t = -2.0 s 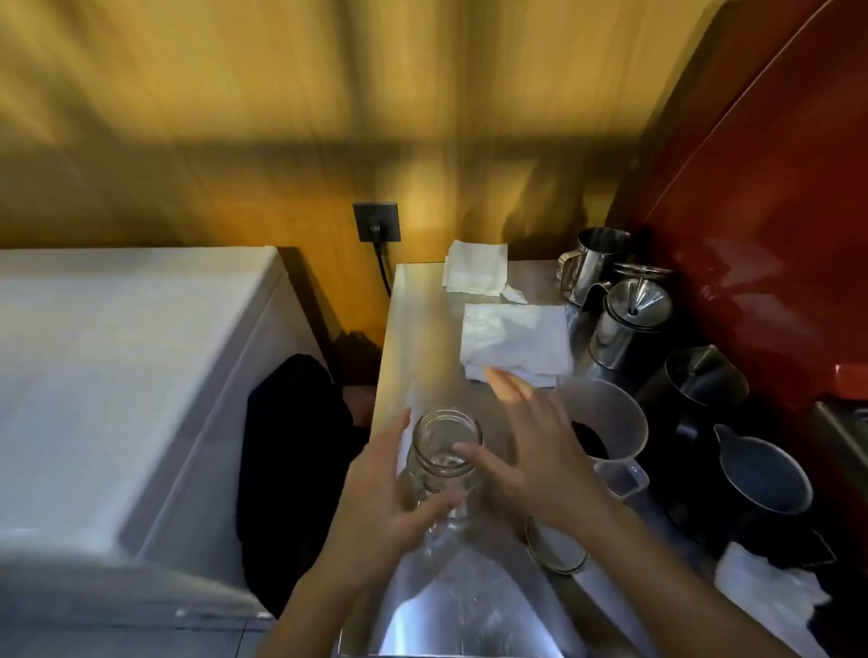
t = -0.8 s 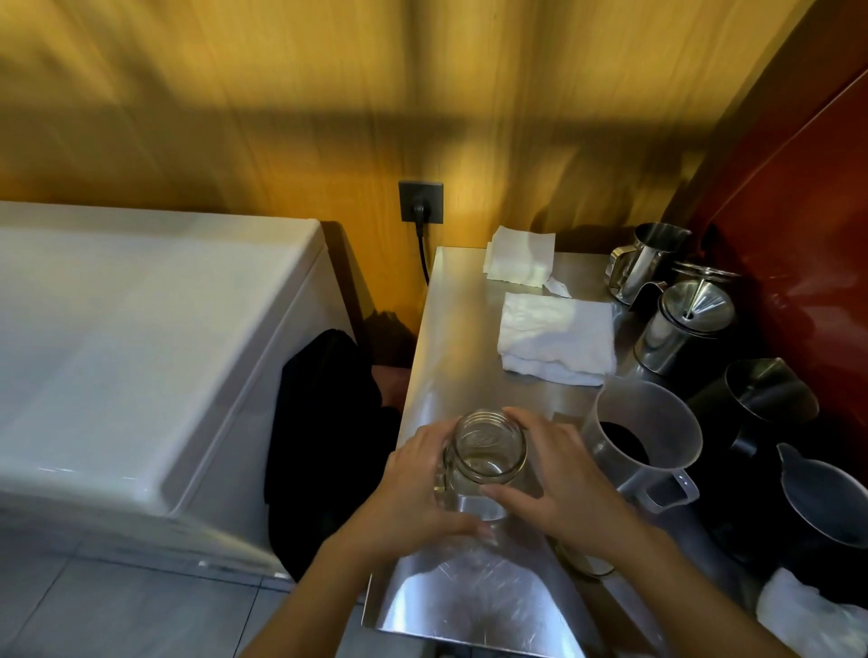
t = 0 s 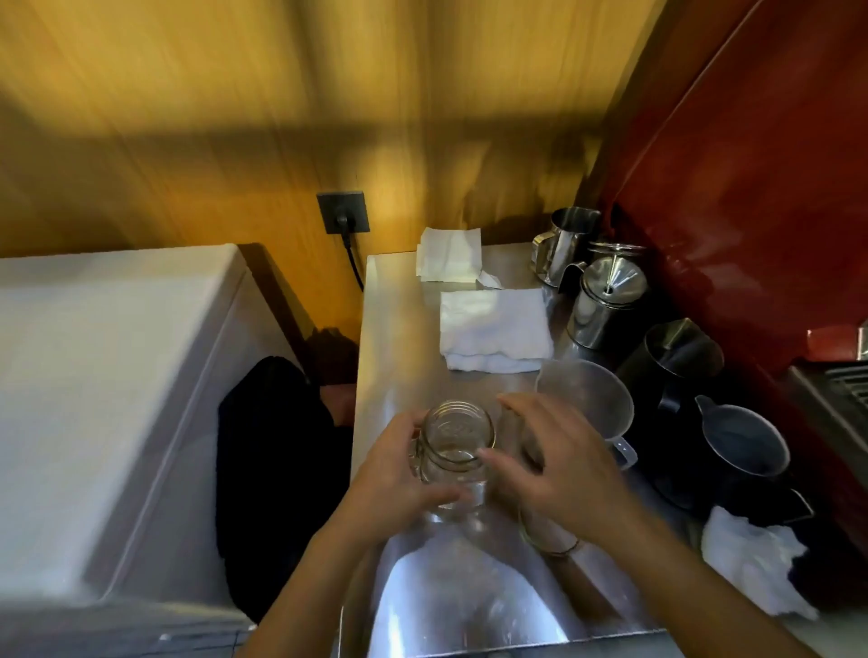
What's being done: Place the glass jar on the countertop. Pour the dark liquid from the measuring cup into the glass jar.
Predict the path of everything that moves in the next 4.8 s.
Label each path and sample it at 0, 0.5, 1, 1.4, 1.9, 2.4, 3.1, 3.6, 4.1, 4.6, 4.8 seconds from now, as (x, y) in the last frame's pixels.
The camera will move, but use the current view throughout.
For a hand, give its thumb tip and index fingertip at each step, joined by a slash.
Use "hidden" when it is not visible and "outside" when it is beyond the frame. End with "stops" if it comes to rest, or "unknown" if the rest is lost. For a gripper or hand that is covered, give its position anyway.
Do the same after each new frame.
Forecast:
clear glass jar with handle: (454, 453) (476, 449) (470, 449) (464, 449) stops
translucent plastic measuring cup: (582, 410) (582, 410) (576, 412) (552, 398) (545, 348) (521, 344) (496, 346) (482, 353) (477, 359) (472, 365) (467, 365)
left hand: (470, 494)/(445, 427) (474, 496)/(465, 430) (488, 492)/(458, 420) (480, 486)/(448, 414) (484, 480)/(448, 414) (483, 478)/(447, 409) (487, 472)/(447, 410) (487, 472)/(444, 407) (414, 421)/(404, 413) (421, 422)/(429, 446) (425, 426)/(429, 450)
right hand: (479, 448)/(494, 400) (612, 448)/(639, 422) (610, 411)/(605, 425) (591, 374)/(587, 381) (563, 315)/(563, 302) (515, 307)/(511, 299) (470, 329)/(485, 316) (449, 344)/(469, 330) (447, 354)/(468, 335) (447, 364)/(471, 349) (442, 366)/(466, 357)

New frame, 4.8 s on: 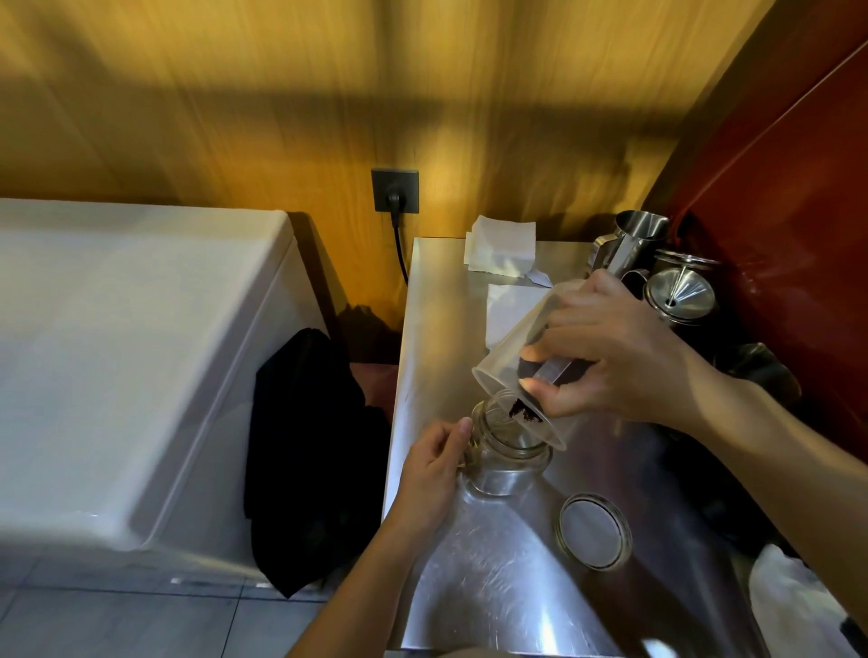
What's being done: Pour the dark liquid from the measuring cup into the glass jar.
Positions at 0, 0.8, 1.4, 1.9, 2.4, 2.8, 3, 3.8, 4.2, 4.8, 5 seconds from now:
translucent plastic measuring cup: (542, 366) (547, 357) (545, 356) (545, 357) (544, 356) (544, 359) (548, 360) (548, 353) (549, 355) (555, 350) (556, 349)

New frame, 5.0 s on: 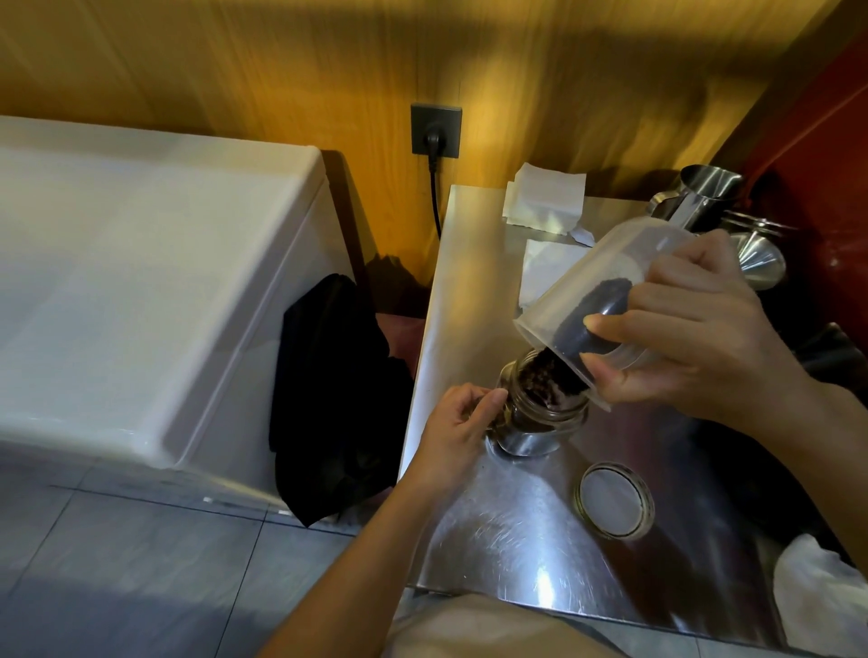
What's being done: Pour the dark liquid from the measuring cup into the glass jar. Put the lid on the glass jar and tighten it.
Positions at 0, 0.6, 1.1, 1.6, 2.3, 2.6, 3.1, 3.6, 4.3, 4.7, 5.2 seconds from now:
translucent plastic measuring cup: (606, 307) (606, 309) (604, 314) (598, 318) (599, 326) (603, 333) (613, 337) (633, 343) (678, 386) (670, 392) (698, 394)
left hand: (504, 389)/(503, 411) (504, 387)/(509, 408) (501, 388)/(500, 414) (505, 390)/(506, 412) (507, 389)/(502, 416) (504, 389)/(501, 415) (504, 393)/(502, 418) (505, 397)/(502, 418) (486, 395)/(483, 419) (497, 395)/(492, 420) (489, 391)/(500, 403)
right hand: (576, 324)/(600, 320) (575, 332)/(596, 326) (570, 342)/(589, 333) (572, 346)/(590, 336) (573, 369)/(596, 361) (576, 382)/(598, 369) (582, 384)/(598, 373) (613, 364)/(633, 347) (747, 400)/(734, 407) (718, 419)/(701, 426) (674, 432)/(699, 400)

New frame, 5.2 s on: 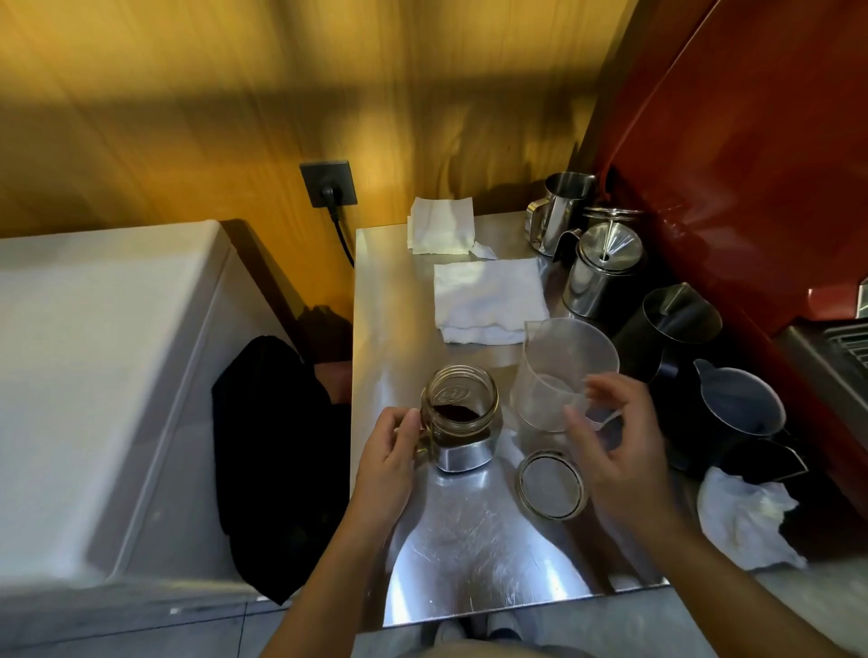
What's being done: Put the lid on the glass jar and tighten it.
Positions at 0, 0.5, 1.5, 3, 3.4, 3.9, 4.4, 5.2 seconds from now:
clear glass jar with handle: (461, 418) (460, 427) (473, 445) (471, 450) (472, 454) (466, 443) stops
gold metal jar lid: (551, 486) (548, 488) (542, 492) (478, 422) (477, 423) (470, 412) stops
left hand: (414, 414)/(429, 423) (428, 415)/(434, 394) (433, 451)/(446, 429) (467, 477)/(432, 414) (505, 485)/(469, 401) (507, 468)/(458, 413) (506, 465)/(460, 413) (505, 470)/(461, 393)
right hand: (568, 408)/(582, 375) (464, 451)/(484, 382) (512, 515)/(530, 443) (452, 476)/(473, 391) (465, 467)/(452, 386) (453, 459)/(433, 354) (460, 451)/(426, 367) (465, 462)/(422, 395)

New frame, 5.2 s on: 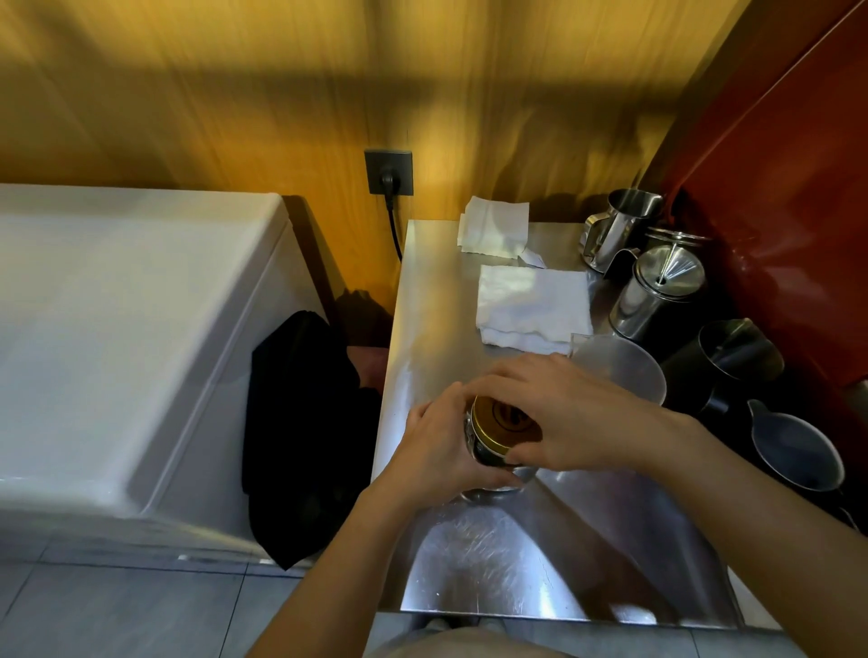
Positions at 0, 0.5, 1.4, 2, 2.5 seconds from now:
left hand: (533, 478)/(500, 394) (499, 487)/(496, 399) (527, 475)/(492, 405) (523, 478)/(488, 410) (529, 488)/(484, 370)
right hand: (495, 463)/(461, 390) (482, 462)/(472, 399) (462, 427)/(482, 388) (465, 446)/(478, 398) (479, 427)/(490, 352)

